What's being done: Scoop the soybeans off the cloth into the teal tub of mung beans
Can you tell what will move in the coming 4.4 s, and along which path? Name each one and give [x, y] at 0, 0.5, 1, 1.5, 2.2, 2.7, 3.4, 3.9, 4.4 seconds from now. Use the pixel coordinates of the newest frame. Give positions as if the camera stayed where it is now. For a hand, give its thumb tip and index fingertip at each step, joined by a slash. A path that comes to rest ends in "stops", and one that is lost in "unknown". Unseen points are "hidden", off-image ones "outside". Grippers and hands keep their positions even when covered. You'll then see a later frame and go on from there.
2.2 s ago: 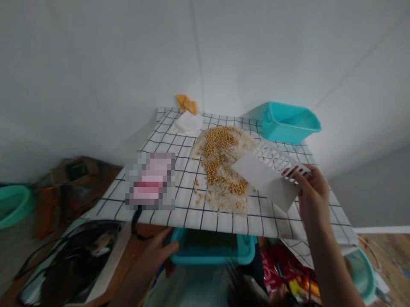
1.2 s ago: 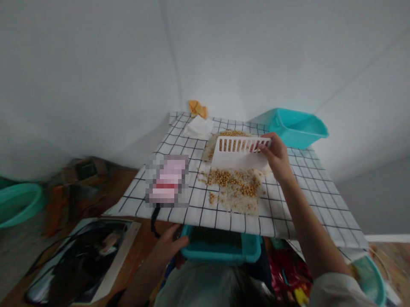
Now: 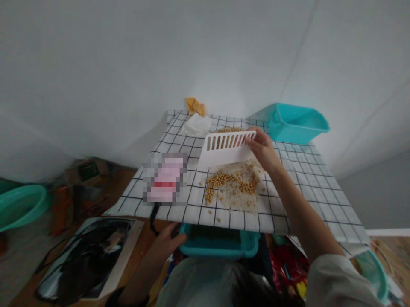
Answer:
white slotted plastic scraper: [225, 149] [201, 166] [219, 178] [219, 181] [203, 160] [211, 148] [210, 152] [216, 161] [225, 174]
teal tub of mung beans: [218, 241] [221, 243] [224, 244] [228, 246] [224, 242] [225, 243] [224, 242] [226, 244] [227, 242]
left hand: [186, 235]/[189, 227] [192, 237]/[192, 228] [192, 238]/[193, 228] [197, 238]/[197, 229] [195, 234]/[194, 224] [193, 233]/[193, 225] [193, 231]/[192, 223] [194, 233]/[196, 228] [194, 234]/[196, 227]
right hand: [245, 138]/[246, 138] [210, 148]/[212, 145] [227, 151]/[220, 162] [228, 155]/[221, 168] [218, 140]/[210, 147] [228, 129]/[219, 136] [233, 134]/[221, 141] [238, 139]/[226, 147] [241, 147]/[232, 159]

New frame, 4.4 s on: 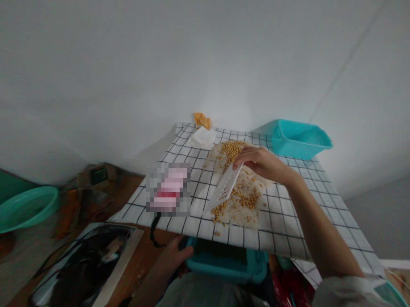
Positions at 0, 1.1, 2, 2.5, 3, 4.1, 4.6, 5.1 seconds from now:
white slotted plastic scraper: [225, 187] [238, 189] [264, 217] [251, 220] [261, 210] [268, 214] [252, 213] [257, 201]
teal tub of mung beans: [226, 260] hidden [227, 260] [226, 260] [226, 261] [234, 264] [234, 264] [229, 263]
right hand: [242, 162]/[233, 173] [263, 183]/[253, 183] [293, 213]/[284, 208] [277, 213]/[268, 210] [285, 208]/[280, 202] [299, 213]/[290, 208] [280, 210]/[270, 206] [283, 201]/[276, 195]

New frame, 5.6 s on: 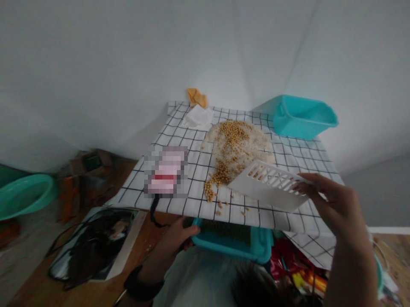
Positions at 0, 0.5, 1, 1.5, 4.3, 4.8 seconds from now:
white slotted plastic scraper: [270, 185] [252, 185] [249, 176] [244, 182] [266, 187] [257, 181]
teal tub of mung beans: [231, 240] [234, 240] [234, 240] [234, 239] [230, 239] [222, 235]
left hand: [199, 228]/[198, 227] [202, 229]/[200, 229] [202, 229]/[200, 228] [201, 228]/[199, 229] [201, 231]/[199, 230] [191, 225]/[189, 228]
right hand: [302, 187]/[295, 179] [280, 183]/[270, 179] [275, 174]/[267, 169] [271, 179]/[261, 174] [294, 188]/[287, 183] [285, 183]/[278, 177]

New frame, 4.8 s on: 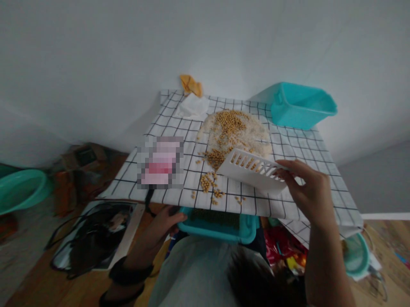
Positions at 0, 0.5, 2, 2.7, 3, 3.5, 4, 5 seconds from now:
white slotted plastic scraper: [252, 171] [256, 176] [241, 171] [224, 188] [224, 193] [253, 190] [254, 188] [296, 210]
teal tub of mung beans: [218, 224] [219, 227] [215, 224] [216, 224] [215, 225] [215, 226] [217, 226] [225, 228]
left hand: [187, 215]/[184, 218] [189, 218]/[188, 218] [185, 225]/[186, 210] [184, 223]/[184, 209] [184, 222]/[184, 208] [184, 223]/[183, 209] [187, 226]/[188, 210] [194, 227]/[195, 215]
right hand: [280, 172]/[273, 166] [283, 177]/[278, 172] [266, 171]/[260, 165] [259, 195]/[247, 192] [260, 199]/[248, 196] [283, 197]/[276, 195] [285, 194]/[277, 191] [326, 215]/[315, 213]

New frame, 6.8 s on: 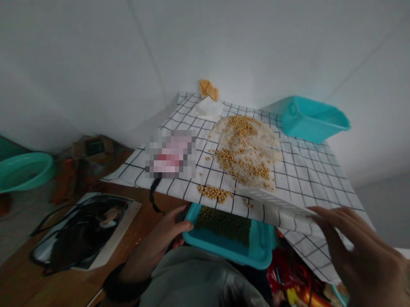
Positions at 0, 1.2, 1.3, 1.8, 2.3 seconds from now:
white slotted plastic scraper: [275, 205] [273, 228] [271, 215] [253, 207] [235, 180]
teal tub of mung beans: hidden [226, 233] [225, 232] [214, 226] [212, 224]
right hand: [319, 223]/[309, 218] [321, 245]/[300, 237] [313, 230]/[298, 224] [294, 221]/[279, 216] [265, 192]/[257, 186]

